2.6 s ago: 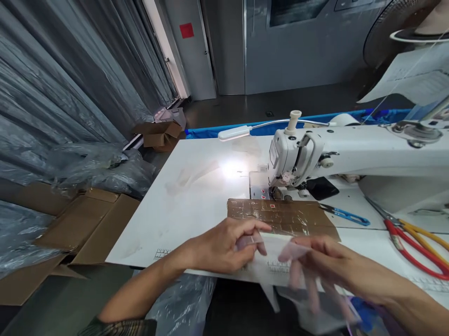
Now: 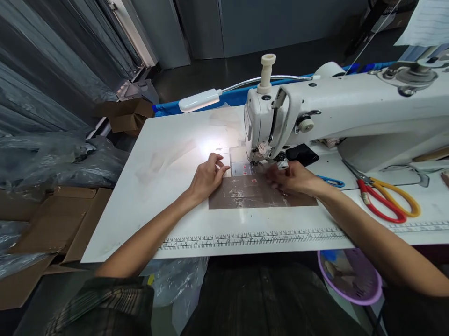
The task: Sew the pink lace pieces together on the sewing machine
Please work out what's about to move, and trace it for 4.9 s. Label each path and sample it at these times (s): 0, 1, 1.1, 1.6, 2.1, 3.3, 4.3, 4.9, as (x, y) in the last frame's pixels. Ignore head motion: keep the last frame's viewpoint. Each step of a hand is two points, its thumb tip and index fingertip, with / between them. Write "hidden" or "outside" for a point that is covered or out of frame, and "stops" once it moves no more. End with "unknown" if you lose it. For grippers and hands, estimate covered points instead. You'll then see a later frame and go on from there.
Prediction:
sheer pink lace piece: (246, 187) (235, 193) (236, 192) (236, 193) (237, 192) (235, 192) (243, 190) (245, 191)
left hand: (230, 171)/(225, 166) (231, 188)/(226, 174) (230, 186)/(224, 171) (230, 182)/(223, 167) (243, 228)/(244, 225) (240, 219)/(244, 219) (248, 185)/(252, 172) (247, 186)/(251, 172)
right hand: (264, 179)/(269, 180) (255, 192)/(244, 186) (255, 191)/(244, 184) (257, 187)/(245, 182) (259, 188)/(247, 186) (264, 194)/(251, 194) (264, 188)/(252, 186) (264, 189)/(251, 188)

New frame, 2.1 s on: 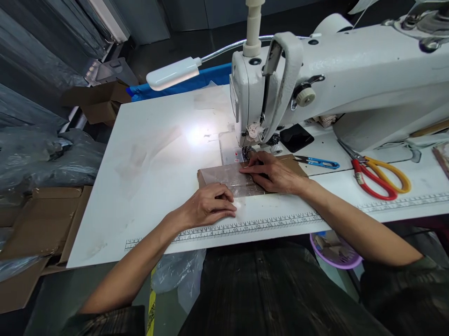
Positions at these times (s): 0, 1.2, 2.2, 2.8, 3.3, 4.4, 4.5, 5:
sheer pink lace piece: (228, 182) (227, 181) (235, 178) (237, 180) (238, 180) stops
left hand: (236, 219)/(238, 215) (233, 210)/(237, 210) (240, 174)/(244, 159) stops
right hand: (252, 175)/(239, 174) (257, 182)/(243, 183) (257, 175)/(244, 174) stops

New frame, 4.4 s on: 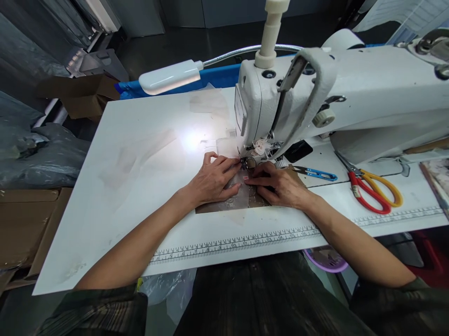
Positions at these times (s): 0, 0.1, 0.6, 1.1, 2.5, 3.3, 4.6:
sheer pink lace piece: (238, 189) (238, 190) (238, 188) (237, 174) (234, 162) (229, 155) (221, 144)
left hand: (239, 184)/(243, 169) (239, 184)/(243, 169) (239, 185)/(243, 170) (242, 188)/(243, 179) (243, 191)/(238, 193) (240, 190)/(242, 186) (239, 185)/(241, 169)
right hand: (258, 187)/(245, 185) (258, 187)/(245, 186) (257, 188)/(245, 188) (258, 186)/(244, 185) (255, 186)/(242, 178) (256, 185)/(242, 178) (264, 167)/(258, 173)

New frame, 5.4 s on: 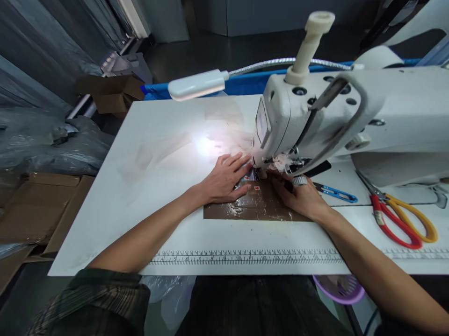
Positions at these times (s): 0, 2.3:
sheer pink lace piece: (233, 146) (229, 128)
left hand: (250, 188)/(252, 173) (230, 146)/(243, 143)

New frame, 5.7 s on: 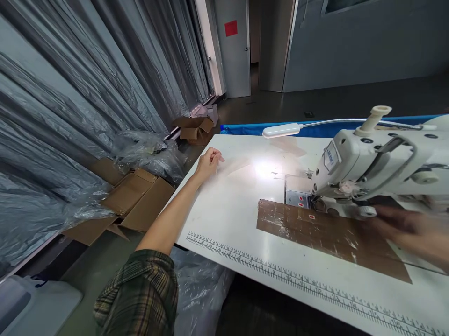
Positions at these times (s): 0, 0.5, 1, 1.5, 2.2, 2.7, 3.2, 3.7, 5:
sheer pink lace piece: (233, 168) (295, 257) (313, 230) (311, 227) (308, 225) (306, 226) (290, 281) (295, 228) (249, 227)
left hand: (219, 156)/(221, 156) (288, 243)/(308, 269) (293, 216)/(318, 208) (294, 200)/(293, 202) (295, 187)/(284, 190) (290, 197)/(288, 200) (355, 295)/(361, 259) (277, 193)/(278, 191) (245, 204)/(242, 211)
right hand: (359, 217)/(358, 214) (304, 271)/(286, 234) (317, 223)/(309, 221) (328, 215)/(328, 218) (327, 204)/(331, 210) (330, 209)/(349, 220) (303, 269)/(288, 251) (317, 224)/(306, 224) (256, 189)/(247, 181)

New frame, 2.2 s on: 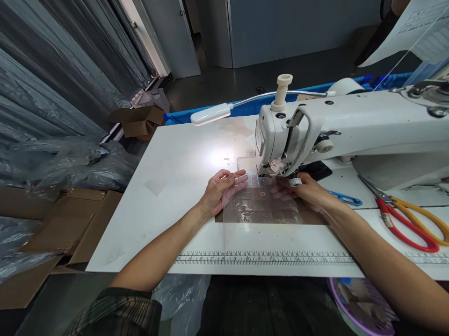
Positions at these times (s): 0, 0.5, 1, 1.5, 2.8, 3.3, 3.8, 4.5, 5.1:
sheer pink lace piece: (258, 207) (258, 207) (244, 269) (251, 212) (204, 231) (189, 187) (196, 173) stops
sheer pink lace piece: (174, 171) (174, 171) (174, 171) (174, 171) (183, 181) (252, 215) (260, 205) (255, 207) (253, 203)
left hand: (239, 176)/(232, 179) (238, 186)/(237, 189) (287, 274)/(291, 235) (225, 185)/(228, 183) (188, 211)/(189, 218) (185, 163)/(183, 169) (245, 190)/(242, 185) (236, 181)/(232, 183) (231, 179)/(224, 182)
right hand: (271, 182)/(276, 186) (274, 186)/(290, 191) (249, 260)/(240, 243) (263, 205)/(258, 206) (208, 185)/(197, 178) (286, 238)/(281, 241) (283, 199)/(270, 192) (267, 186)/(270, 192) (271, 180)/(272, 190)

